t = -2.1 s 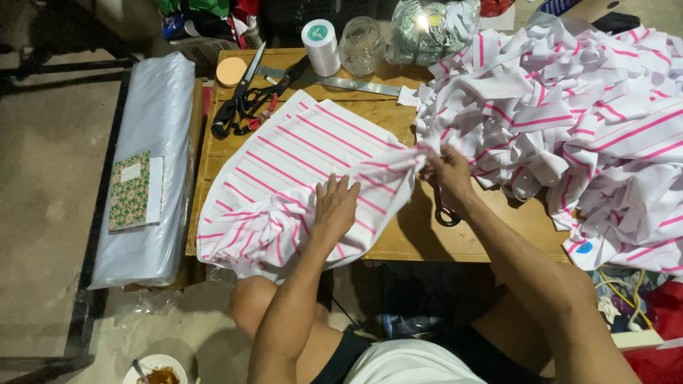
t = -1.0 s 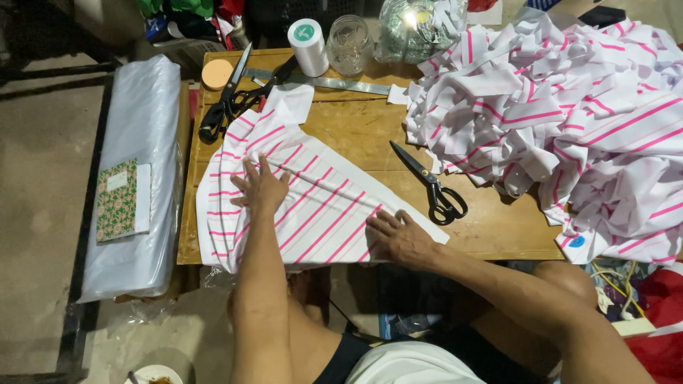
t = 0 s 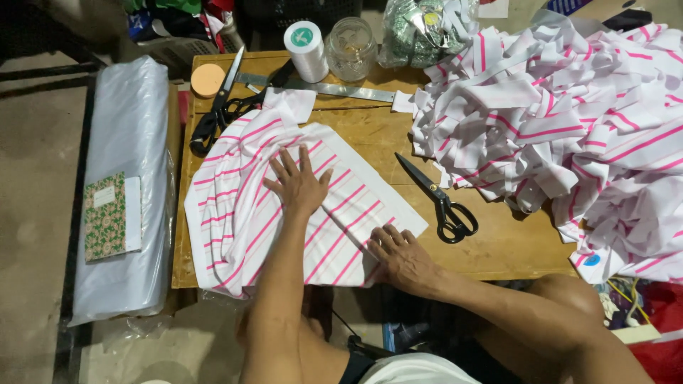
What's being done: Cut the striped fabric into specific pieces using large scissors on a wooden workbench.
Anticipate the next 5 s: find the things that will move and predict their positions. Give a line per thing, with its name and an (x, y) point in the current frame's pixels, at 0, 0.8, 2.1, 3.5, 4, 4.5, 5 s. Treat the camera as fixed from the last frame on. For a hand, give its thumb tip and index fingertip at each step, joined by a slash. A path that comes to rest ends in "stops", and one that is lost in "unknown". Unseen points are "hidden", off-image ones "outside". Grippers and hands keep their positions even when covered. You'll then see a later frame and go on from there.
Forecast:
white fabric piece with pink stripes: (293, 197) (283, 188) (286, 190) (297, 187) (296, 186) stops
large black scissors: (439, 197) (439, 197) (426, 199) (453, 302) (434, 283) (431, 281) (423, 271)
left hand: (329, 172)/(301, 149) (329, 175)/(324, 155) (345, 241)/(317, 195) (384, 230)/(368, 198) (385, 231)/(365, 199) (387, 236)/(367, 205) (388, 239)/(368, 206)
right hand: (374, 282)/(369, 245) (375, 264)/(374, 228) (427, 222)/(425, 215) (446, 315)/(468, 327) (426, 296)/(444, 309) (421, 294)/(435, 306) (413, 283)/(428, 294)

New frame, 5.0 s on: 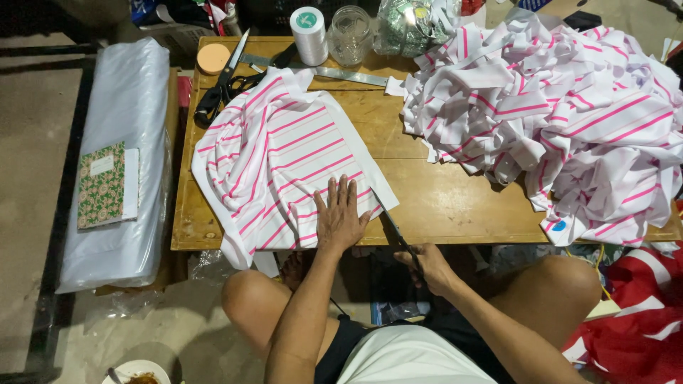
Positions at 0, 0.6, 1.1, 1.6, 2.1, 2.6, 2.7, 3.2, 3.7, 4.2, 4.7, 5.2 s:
large black scissors: (402, 241) (390, 226) (387, 213) (382, 205) (375, 194) (370, 185) (368, 185) (363, 175) (359, 164) (354, 155) (350, 147) (350, 148)
left hand: (371, 212)/(353, 183) (373, 214)/(354, 184) (373, 214)/(355, 184) (375, 217)/(360, 186) (365, 227)/(361, 189) (361, 231)/(360, 192) (362, 229)/(360, 191) (366, 229)/(357, 207) (367, 223)/(356, 208) (368, 222)/(357, 203) stops
right hand: (393, 254)/(407, 264) (381, 240)/(396, 250) (380, 229)/(392, 238) (372, 215)/(386, 228) (366, 205)/(377, 218) (358, 194)/(371, 205) (361, 195)/(371, 206) (350, 190)/(362, 199) (345, 175)/(357, 185) (344, 164)/(355, 174) (338, 159)/(350, 168) (340, 159)/(350, 168)

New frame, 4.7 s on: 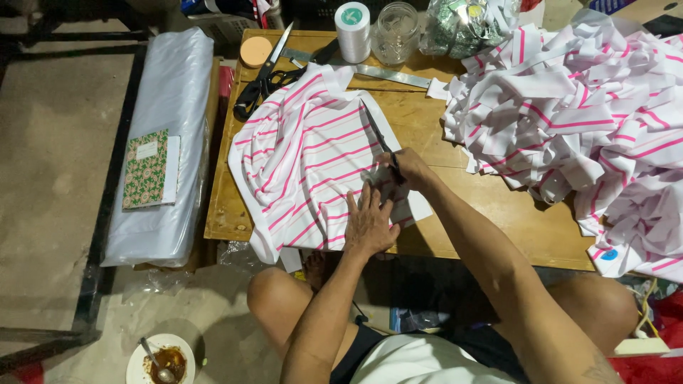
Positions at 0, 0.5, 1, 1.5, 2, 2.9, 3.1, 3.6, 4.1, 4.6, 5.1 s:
white fabric piece with pink stripes: (317, 162) (317, 162) (316, 163) (325, 176) (330, 182) (322, 184) stops
large black scissors: (386, 147) (386, 148) (386, 150) (419, 203) (437, 245) (425, 237) (421, 229) (416, 214) (409, 202) (405, 194) (399, 181)
left hand: (399, 227)/(390, 203) (397, 227)/(390, 202) (398, 226)/(390, 203) (432, 271)/(431, 253) (394, 213)/(372, 181) (394, 220)/(371, 186) (393, 220)/(372, 186) (395, 220)/(374, 186) (395, 221)/(374, 187) (387, 222)/(375, 188) (389, 226)/(375, 189)
right hand: (373, 159)/(384, 168) (375, 159)/(385, 168) (378, 162)/(386, 172) (417, 219)/(428, 229) (427, 261)/(442, 273) (410, 249)/(425, 261) (410, 239)/(424, 252) (405, 227)/(420, 240) (401, 215)/(413, 229) (395, 204)/(406, 218) (389, 191)/(401, 204)

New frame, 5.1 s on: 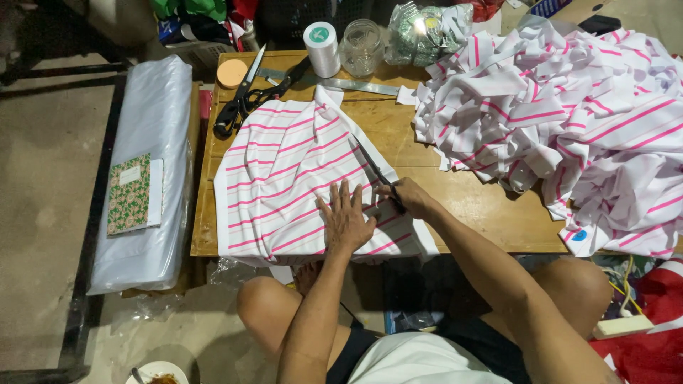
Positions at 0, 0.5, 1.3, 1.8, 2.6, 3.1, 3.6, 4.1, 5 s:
white fabric piece with pink stripes: (309, 185) (310, 184) (311, 188) (315, 196) (315, 199) stops
large black scissors: (382, 178) (375, 164) (396, 199) (417, 229) (415, 258) (408, 236) (405, 227) (403, 219) (394, 200)
left hand: (375, 220)/(360, 186) (379, 217)/(360, 186) (393, 231)/(384, 208) (359, 197)/(332, 170) (378, 202)/(353, 171) stops
right hand: (373, 188)/(386, 200) (370, 175)/(383, 188) (389, 210)/(399, 219) (406, 239)/(419, 248) (405, 275)/(415, 283) (397, 248)/(408, 261) (395, 237)/(406, 251) (392, 230)/(404, 243) (386, 210)/(397, 224)

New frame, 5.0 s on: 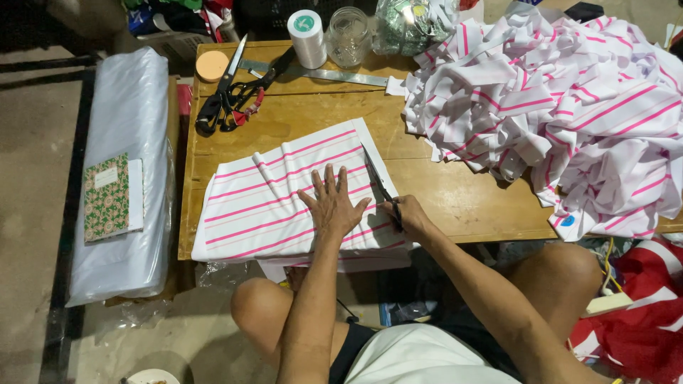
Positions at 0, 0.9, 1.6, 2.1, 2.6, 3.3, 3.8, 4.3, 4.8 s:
white fabric piece with pink stripes: (303, 198) (303, 199) (304, 198) (303, 197) (303, 200) (290, 199) (284, 200) (290, 194) (292, 198)
large black scissors: (384, 193) (375, 172) (373, 162) (373, 160) (370, 156) (423, 187) (415, 189) (424, 184) (427, 185)
left hand: (368, 200)/(343, 170) (363, 205)/(343, 171) (362, 205)/(343, 171) (361, 204)/(341, 171) (364, 200)/(340, 170) (332, 158)/(307, 136) (322, 151)/(313, 152) (350, 201)/(329, 163) (317, 156)/(311, 164)
right hand: (376, 203)/(388, 216) (367, 180)/(378, 195) (364, 168)/(375, 184) (361, 170)/(371, 181) (362, 164)/(371, 175) (428, 219)/(435, 210) (425, 223)/(430, 216) (435, 214)/(443, 204) (414, 215)/(418, 208)

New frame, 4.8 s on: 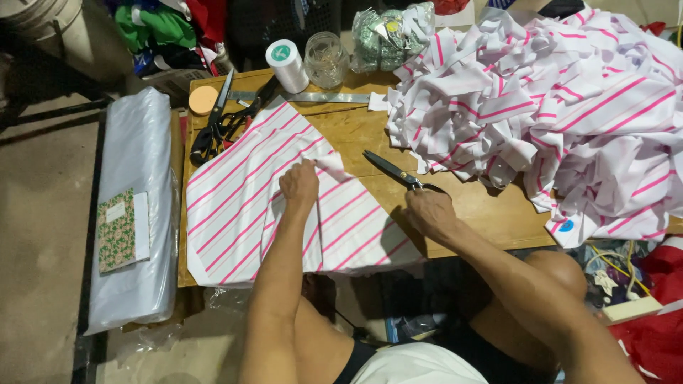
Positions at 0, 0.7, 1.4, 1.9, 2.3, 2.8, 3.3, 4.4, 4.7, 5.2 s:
white fabric piece with pink stripes: (293, 205) (311, 202) (290, 196) (259, 178) (294, 179) (292, 178) (309, 187) (305, 189) (296, 192) (299, 196)
large black scissors: (410, 181) (413, 197) stops
left hand: (314, 162)/(309, 171) (226, 162)/(223, 158) (328, 193)/(311, 170) (312, 219)/(310, 180) (344, 174)/(339, 163) (324, 232)/(324, 224) (362, 205)/(356, 211) (324, 213)/(306, 184) (321, 196)/(293, 181) (286, 206)/(287, 185)
right hand: (410, 213)/(415, 205) (386, 153)/(386, 125) (392, 246)/(395, 241) (386, 246)/(390, 246) (380, 245)/(380, 236) (379, 240)/(373, 230) (357, 229)/(366, 234) (409, 186)/(410, 181) (368, 240)/(362, 230) (376, 246)/(378, 246)

